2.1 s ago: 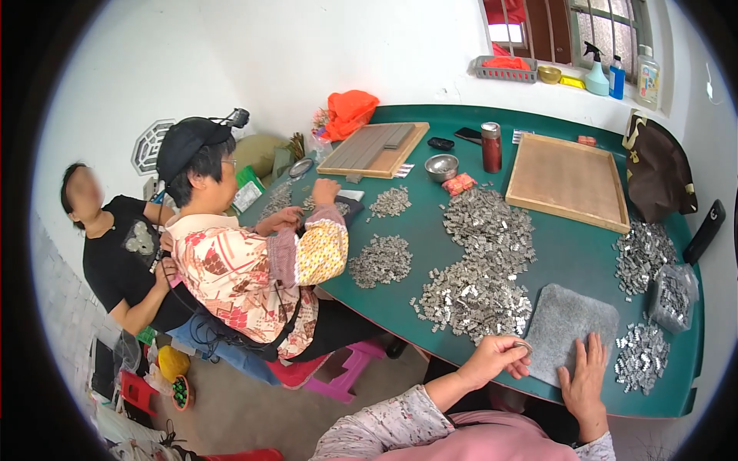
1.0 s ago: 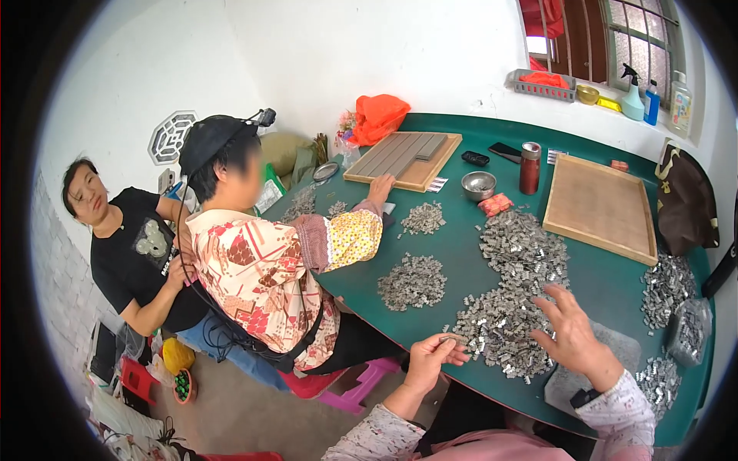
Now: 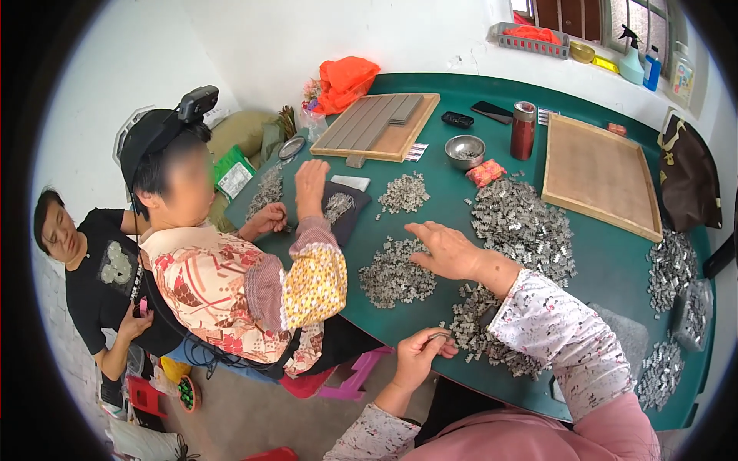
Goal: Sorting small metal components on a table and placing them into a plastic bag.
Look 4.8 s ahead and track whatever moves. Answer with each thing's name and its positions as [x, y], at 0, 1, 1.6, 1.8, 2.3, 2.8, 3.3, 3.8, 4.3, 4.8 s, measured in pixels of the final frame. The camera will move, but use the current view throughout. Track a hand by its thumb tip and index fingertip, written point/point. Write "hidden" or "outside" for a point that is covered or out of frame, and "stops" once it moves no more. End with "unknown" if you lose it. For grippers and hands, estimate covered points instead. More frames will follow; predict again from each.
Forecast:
short strip of metal watch-band links: [439, 334] hidden [451, 320] [516, 337] [547, 368] [549, 360] [560, 372] [553, 370] [554, 368] [604, 289]
right hand: [415, 258]/[411, 227] [421, 253]/[418, 226] [586, 325]/[590, 300] [619, 378]/[632, 356] [595, 396]/[611, 374] [594, 395]/[609, 376] [646, 342]/[656, 328] [676, 341]/[683, 327] [707, 299]/[705, 297] [702, 304]/[704, 311]

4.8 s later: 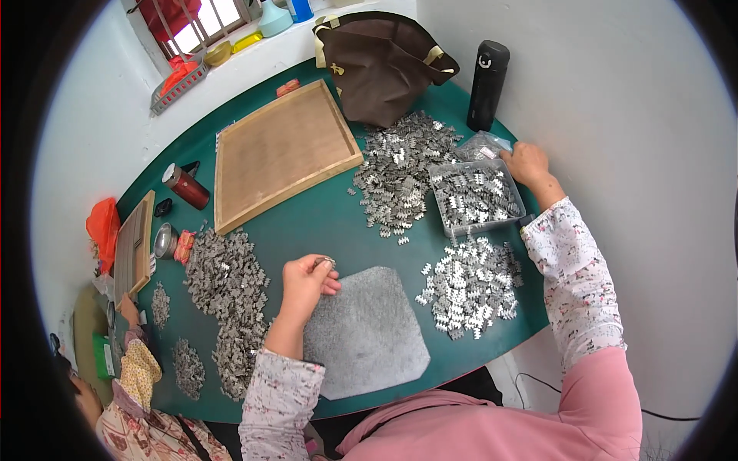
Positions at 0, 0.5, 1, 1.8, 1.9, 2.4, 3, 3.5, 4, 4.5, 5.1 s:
clear plastic bag of metal pins: [482, 149] [484, 152] [491, 148] [443, 235] [408, 282] [366, 325] [375, 334] [371, 345] [374, 349] [366, 344] [372, 340]
left hand: [329, 263]/[335, 264] [325, 260]/[330, 266] [329, 257]/[323, 262] [329, 250]/[320, 256] [326, 250]/[317, 253] [341, 315]/[345, 301] [359, 312]/[358, 309] [362, 335]/[357, 323] [361, 334]/[359, 326] [352, 339]/[348, 329] [351, 329]/[351, 321]
right hand: [503, 155]/[517, 156] [496, 151]/[509, 156] [501, 142]/[507, 139] [457, 216]/[466, 207] [422, 264]/[430, 255] [373, 314]/[377, 305] [381, 322]/[387, 314] [377, 325]/[382, 326] [371, 336]/[369, 329] [358, 324]/[363, 320] [392, 336]/[390, 322]

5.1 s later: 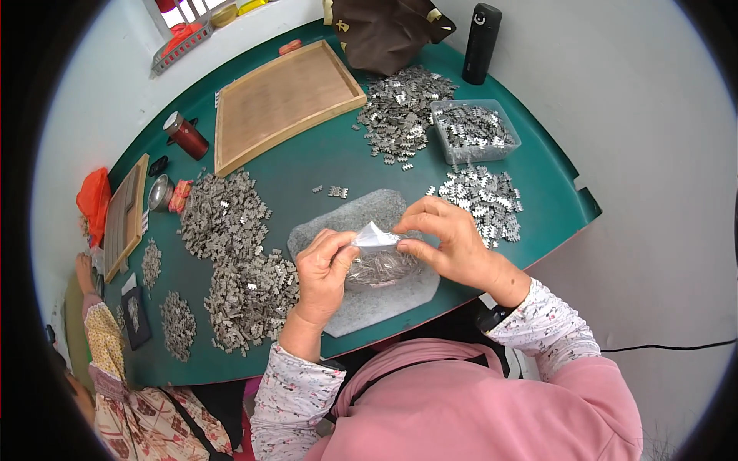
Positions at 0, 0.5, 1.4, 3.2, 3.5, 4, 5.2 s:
clear plastic bag of metal pins: [378, 258] [377, 262] [386, 263] [375, 265] [376, 264] [373, 265] [375, 274]
left hand: [356, 248]/[356, 238] [371, 254]/[371, 245] [385, 248]/[377, 243] [360, 262]/[355, 256] [360, 258]/[353, 255] [356, 263]/[350, 256] [347, 272]/[341, 271]
right hand: [400, 248]/[398, 231] [397, 253]/[404, 240] [401, 246]/[397, 234] [369, 251]/[369, 237] [377, 244]/[378, 235] [380, 237]/[380, 231] [385, 255]/[384, 250]

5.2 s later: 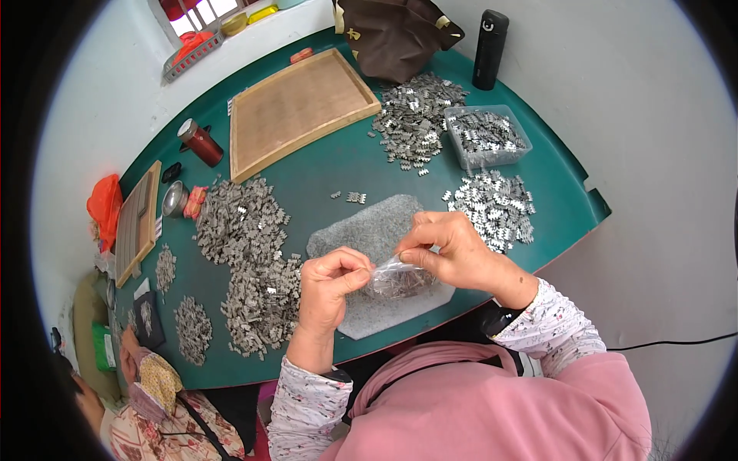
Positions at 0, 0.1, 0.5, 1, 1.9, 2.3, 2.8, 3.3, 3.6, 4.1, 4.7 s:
clear plastic bag of metal pins: [398, 278] [400, 277] [403, 276] [402, 271] [409, 274] [409, 276] [401, 272] [411, 275] [399, 276] [399, 269] [389, 255]
left hand: [371, 276]/[364, 275] [375, 277]/[368, 275] [381, 281]/[380, 281] [371, 271]/[372, 271] [393, 266]/[390, 259] [398, 262]/[397, 260] [386, 255]/[387, 257] [393, 268]/[389, 270] [374, 270]/[373, 272] [394, 242]/[385, 258] [376, 240]/[373, 229]
right hand: [407, 259]/[406, 254] [406, 257]/[406, 252] [399, 249]/[402, 247] [409, 238]/[406, 234] [413, 280]/[413, 247] [407, 275]/[417, 255] [421, 258]/[417, 237] [417, 272]/[424, 257] [418, 265]/[424, 257] [412, 264]/[415, 254] [417, 244]/[419, 243]

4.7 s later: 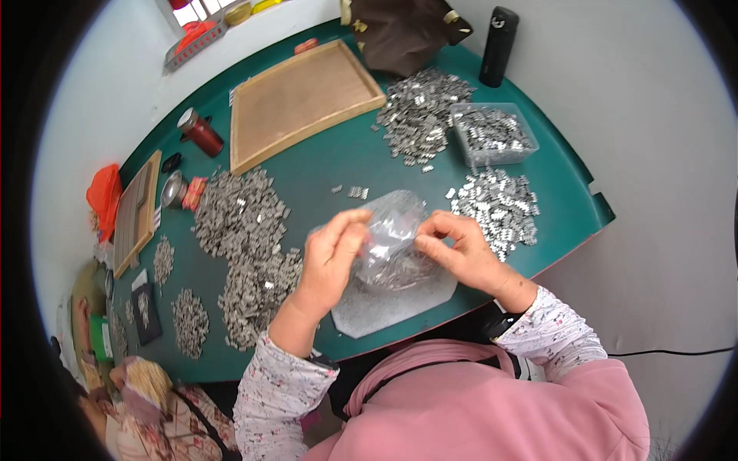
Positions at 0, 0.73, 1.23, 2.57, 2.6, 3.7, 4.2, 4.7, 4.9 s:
clear plastic bag of metal pins: [392, 251] [397, 240] [399, 237] [395, 239] [395, 239] [410, 249] [444, 262] [462, 272] [461, 271]
left hand: [378, 235]/[376, 224] [387, 219]/[399, 194] [372, 217]/[384, 195] [382, 220]/[381, 195] [384, 223]/[381, 194] [346, 221]/[342, 200] [393, 257]/[393, 237] [395, 274]/[393, 259] [405, 297]/[400, 277]
right hand: [421, 241]/[423, 240] [353, 366]/[349, 345] [319, 381]/[306, 367] [662, 431]/[631, 424] [679, 418]/[653, 414] [428, 284]/[430, 243] [466, 292]/[469, 249] [485, 296]/[484, 247] [486, 293]/[484, 248]

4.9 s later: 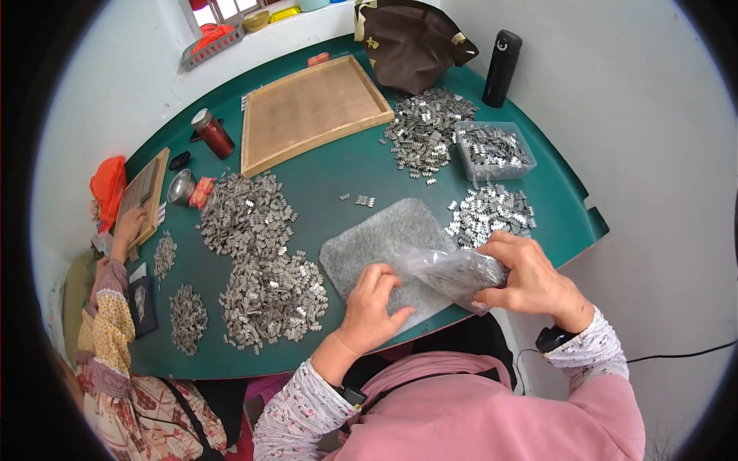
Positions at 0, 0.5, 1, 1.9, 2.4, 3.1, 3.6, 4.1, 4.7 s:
clear plastic bag of metal pins: [459, 277] [448, 273] [444, 266] [447, 261] [448, 253] [448, 253] [456, 254] [458, 255] [461, 260]
left hand: [404, 305]/[400, 285] [397, 288]/[391, 265] [381, 272]/[379, 270] [388, 279]/[386, 273] [397, 277]/[396, 271] [395, 275]/[396, 271] [395, 271]/[396, 266] [391, 268]/[391, 268] [394, 277]/[392, 277]
right hand: [483, 297]/[480, 256] [478, 287]/[473, 252] [475, 275]/[484, 252] [478, 265]/[486, 245] [483, 257]/[484, 233] [481, 254]/[483, 232] [494, 257]/[497, 234] [497, 257]/[505, 236] [500, 261]/[503, 240]

